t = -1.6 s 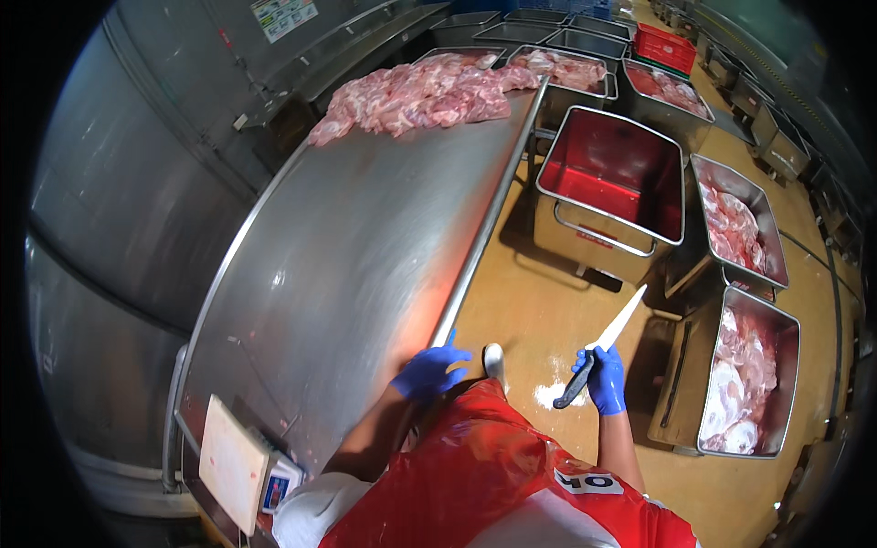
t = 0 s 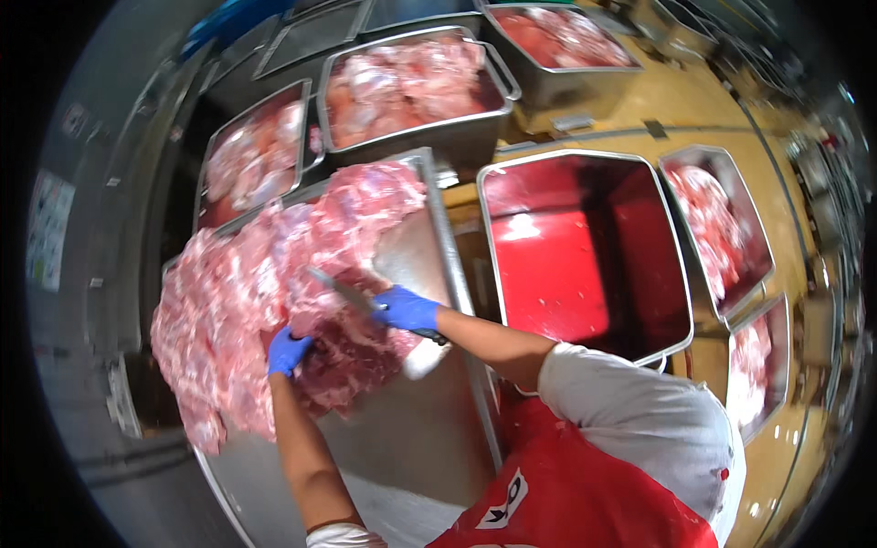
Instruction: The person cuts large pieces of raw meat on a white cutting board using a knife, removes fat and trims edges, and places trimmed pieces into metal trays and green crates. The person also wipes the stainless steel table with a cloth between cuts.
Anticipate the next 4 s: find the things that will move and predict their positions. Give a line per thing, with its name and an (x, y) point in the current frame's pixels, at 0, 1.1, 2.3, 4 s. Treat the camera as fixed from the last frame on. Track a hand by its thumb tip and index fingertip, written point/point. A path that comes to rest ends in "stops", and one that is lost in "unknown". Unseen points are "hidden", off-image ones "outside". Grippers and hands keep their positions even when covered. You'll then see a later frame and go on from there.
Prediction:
black-handled butcher knife: (370, 304) (447, 517) (218, 294) (355, 434)
large dark pink meat slab: (349, 295) (400, 475) outside outside
large pale pink meat slab: (244, 318) (244, 318) (252, 336) (349, 471)
left hand: (309, 336)/(304, 329) (414, 533)/(391, 533) (252, 382)/(245, 402) (387, 531)/(348, 523)
right hand: (367, 314)/(366, 313) (460, 515)/(466, 510) (217, 305)/(224, 296) (358, 438)/(366, 431)

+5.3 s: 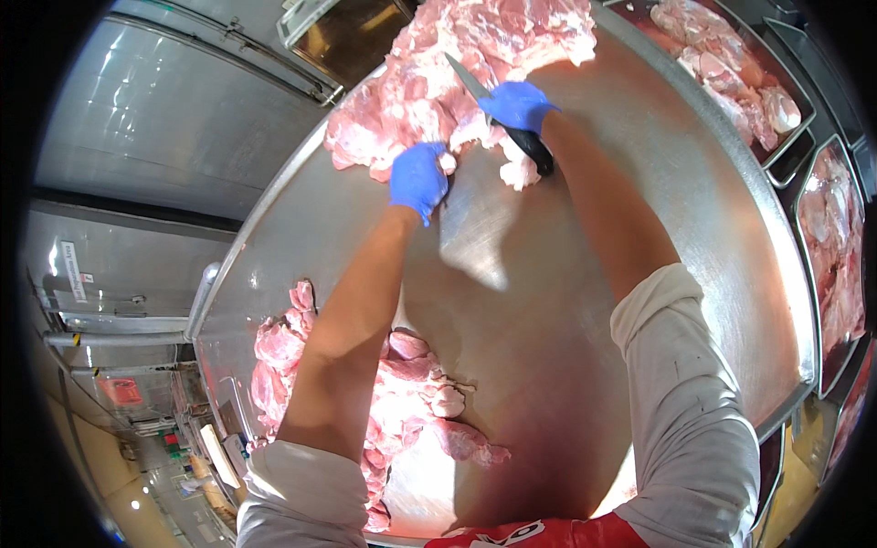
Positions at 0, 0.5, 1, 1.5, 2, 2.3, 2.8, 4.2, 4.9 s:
black-handled butcher knife: (496, 112) (529, 214) (597, 355) (531, 470) (314, 512) (319, 486) (310, 487) outside outside
thin metal hook rod: (242, 415) (242, 415) (242, 415) (242, 415) (242, 415) (242, 415) (242, 415) (253, 416) (268, 454)
ragged pale pink meat slab: (452, 82) (454, 156) (492, 346) (334, 519) stops
left hand: (445, 168)/(448, 153) (480, 305)/(486, 290) (520, 437)/(531, 418) outside outside outside (309, 526)/(298, 514) (275, 442)/(274, 437) (292, 477)/(296, 475)
right hand: (478, 105)/(496, 113) (525, 223)/(528, 218) (593, 363)/(601, 356) (514, 467)/(518, 462) (322, 516)/(326, 516) (319, 489)/(324, 490) (313, 491)/(316, 491) outside outside

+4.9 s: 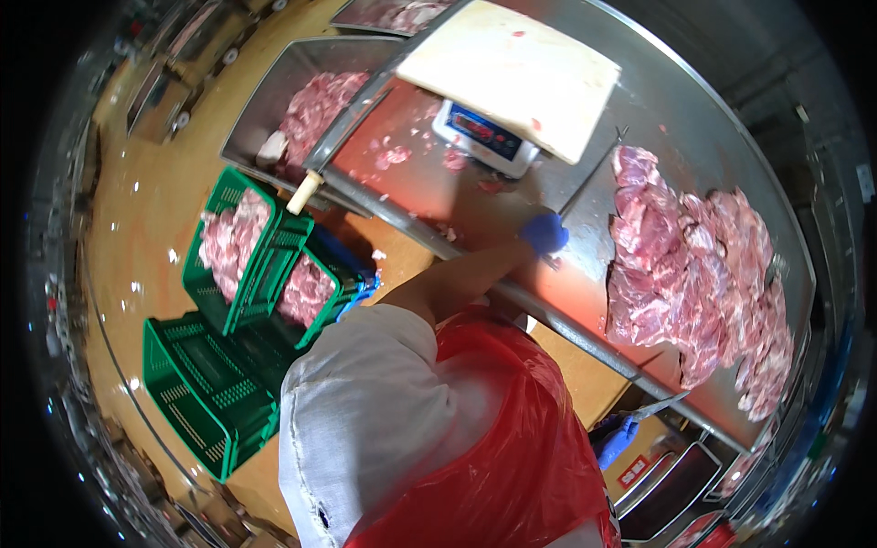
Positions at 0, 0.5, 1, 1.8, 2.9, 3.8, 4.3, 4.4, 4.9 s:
black-handled butcher knife: (640, 414) (665, 359) (637, 345) (608, 371) (599, 345) (438, 362) (552, 408) (571, 435) (544, 516)
honing steel with cream handle: (332, 145) (332, 145) (332, 145) (332, 145) (351, 137) (502, 408) (423, 465) (416, 456) (410, 414)
thin metal hook rod: (586, 181) (512, 271) (369, 258) hidden hidden hidden hidden hidden hidden
left hand: (564, 231)/(553, 231) (484, 296)/(485, 292) (378, 287)/(379, 291) (412, 192)/(418, 189) (347, 181)/(326, 167) (435, 418)/(425, 421) (387, 442)/(374, 439) (382, 437)/(369, 433) (373, 359)/(369, 354)
right hand: (632, 415)/(628, 414) (661, 359)/(660, 357) (633, 342)/(627, 345) (600, 375)/(597, 382) (580, 336)/(614, 318) (460, 390)/(457, 372) (526, 408)/(552, 400) (529, 416)/(555, 409) (523, 504)/(532, 498)

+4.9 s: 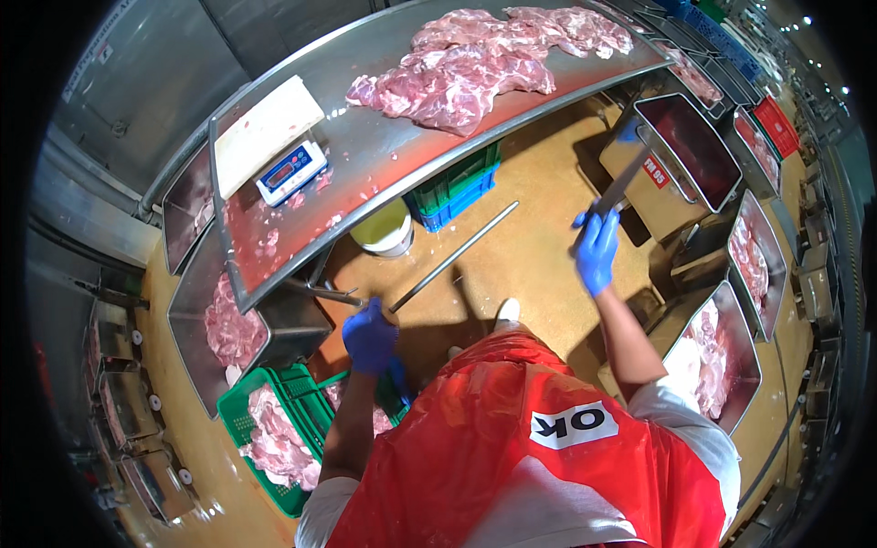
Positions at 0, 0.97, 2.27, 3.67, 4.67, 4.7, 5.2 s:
black-handled butcher knife: (610, 199) (560, 226) (592, 261) (636, 191) (551, 183) (561, 173) (558, 127)
honing steel with cream handle: (432, 275) (556, 160) (544, 204) (595, 207) (342, 232) (337, 241) (287, 236)
left hand: (389, 309)/(383, 310) (486, 244)/(475, 242) (491, 241)/(485, 232) (573, 297)/(568, 297) (372, 277)/(363, 280) (373, 295)/(367, 299) (303, 265)/(293, 270)
right hand: (591, 218)/(587, 210) (587, 227)/(590, 225) (592, 259)/(591, 250) (624, 205)/(625, 185) (557, 197)/(559, 203) (564, 187)/(566, 196) (559, 135)/(559, 146)

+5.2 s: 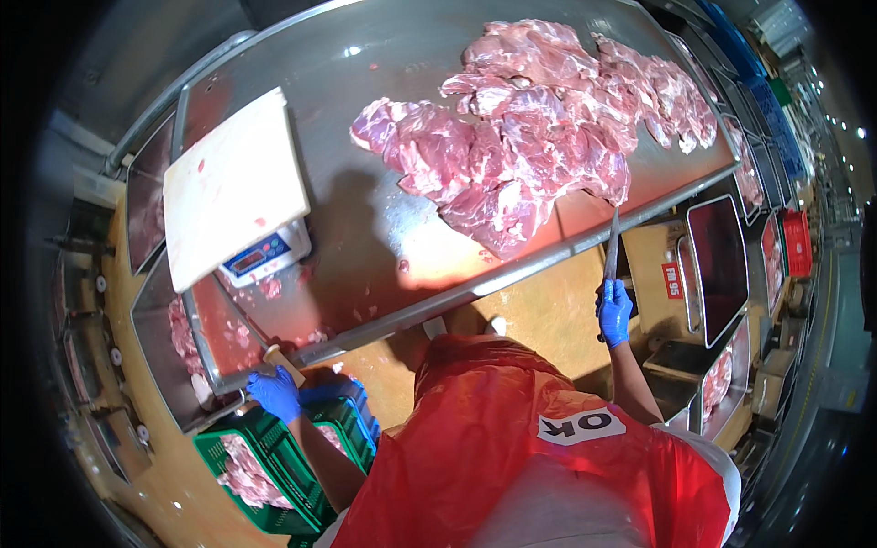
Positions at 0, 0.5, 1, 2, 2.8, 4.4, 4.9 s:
black-handled butcher knife: (610, 267) (620, 185) (582, 170) (449, 98) (409, 120) (545, 170) (570, 168)
honing steel with cream handle: (258, 334) (252, 304) stops
large dark pink meat slab: (496, 164) (502, 162) (492, 175) (460, 147) (460, 131) (482, 123) (482, 123)
small cut piece of meat: hidden hidden hidden hidden (405, 163) (386, 142) (162, 113)
left hand: (278, 366)/(268, 368) (421, 161)/(417, 126) (424, 158)/(402, 145) (415, 143)/(385, 118) (411, 121)/(400, 131) (373, 137)/(317, 100) (284, 51)/(274, 42)
right hand: (606, 279)/(601, 292) (613, 186)/(604, 193) (588, 181)/(588, 188) (463, 100)/(470, 102) (433, 132)/(432, 127) (550, 190)/(547, 190) (565, 178)/(562, 186)

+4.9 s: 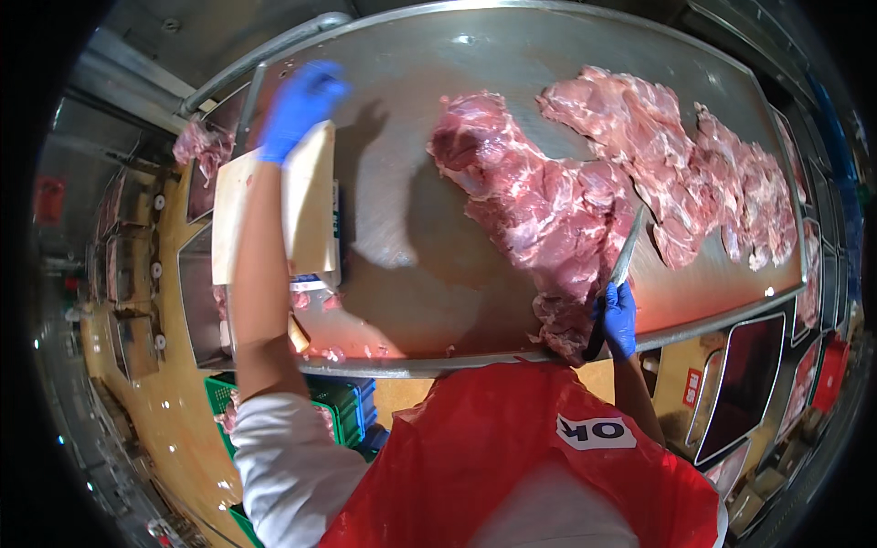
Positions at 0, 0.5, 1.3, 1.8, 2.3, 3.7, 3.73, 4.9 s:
black-handled butcher knife: (618, 274) (607, 315) (626, 251) (555, 241) (525, 213) (522, 322) (527, 331) (263, 162)
large dark pink meat slab: (541, 212) (545, 210) (568, 217) (613, 225) (579, 230) stops
round meat chunk with fat cap: hidden hidden (502, 187) (490, 210) (474, 234) (446, 284) (445, 288) (266, 215)
left hand: (332, 90)/(325, 73) (463, 106)/(462, 111) (502, 205)/(508, 155) (454, 216)/(437, 190) (499, 187)/(489, 177) (429, 289)/(432, 265) (425, 296)/(427, 271) (285, 249)/(290, 230)
right hand: (608, 284)/(603, 290) (597, 327)/(605, 309) (622, 261)/(619, 260) (555, 260)/(567, 260) (531, 244)/(538, 237) (528, 331)/(529, 321) (534, 345)/(534, 335) (249, 160)/(256, 166)

